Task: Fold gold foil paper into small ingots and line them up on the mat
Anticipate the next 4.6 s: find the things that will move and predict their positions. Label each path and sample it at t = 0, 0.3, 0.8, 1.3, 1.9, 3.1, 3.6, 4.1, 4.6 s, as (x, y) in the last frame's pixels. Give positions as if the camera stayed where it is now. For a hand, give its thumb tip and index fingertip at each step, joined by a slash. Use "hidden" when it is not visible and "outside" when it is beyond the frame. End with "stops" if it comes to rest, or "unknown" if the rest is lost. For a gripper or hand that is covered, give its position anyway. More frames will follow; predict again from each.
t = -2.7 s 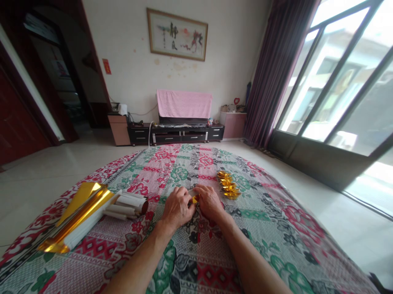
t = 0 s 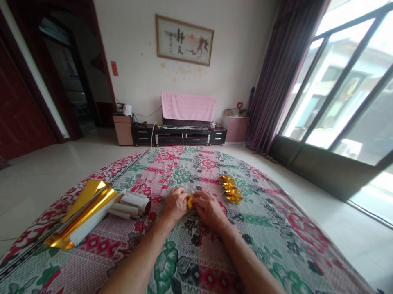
left hand: (186, 197)/(191, 198) (186, 197)/(191, 197) (188, 199)/(190, 197) (189, 200)/(190, 197) (189, 197)/(191, 202) (189, 202)/(194, 204) stops

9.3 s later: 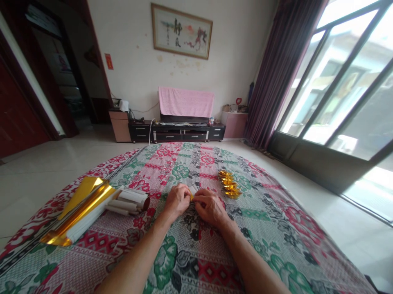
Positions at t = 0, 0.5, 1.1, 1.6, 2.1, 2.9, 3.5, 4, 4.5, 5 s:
left hand: (187, 195)/(190, 198) (186, 195)/(190, 197) (187, 196)/(190, 197) (187, 196)/(190, 197) (186, 195)/(190, 196) (191, 198)/(194, 201) (194, 199)/(195, 196) (194, 199)/(196, 199) (191, 198)/(194, 192) (192, 197)/(194, 198)
right hand: (198, 202)/(191, 202) (199, 201)/(192, 202) (197, 203)/(191, 198) (196, 201)/(190, 201) (195, 196)/(193, 198) (196, 196)/(193, 193) (200, 197)/(192, 196) (203, 199)/(194, 195) (205, 192)/(202, 186) (206, 195)/(202, 187)

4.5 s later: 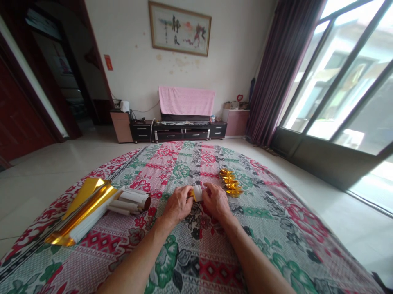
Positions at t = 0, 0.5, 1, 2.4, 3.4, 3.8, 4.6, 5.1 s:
left hand: (192, 197)/(195, 192) (193, 196)/(195, 197) (191, 196)/(194, 197) (192, 197)/(194, 196) (194, 198)/(196, 201) (194, 198)/(195, 200) (187, 195)/(192, 192) (186, 195)/(190, 195)
right hand: (206, 191)/(203, 185) (207, 194)/(202, 186) (204, 197)/(195, 192) (206, 194)/(202, 191) (203, 196)/(196, 197) (206, 201)/(196, 199) (197, 198)/(191, 199) (197, 199)/(191, 199)

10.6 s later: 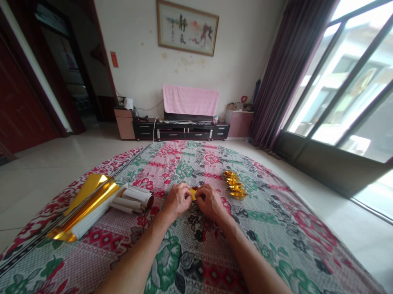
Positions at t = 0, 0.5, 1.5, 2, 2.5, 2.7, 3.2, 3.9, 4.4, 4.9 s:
right hand: (200, 197)/(196, 198) (198, 195)/(197, 197) (202, 193)/(197, 185) (199, 195)/(195, 193) stops

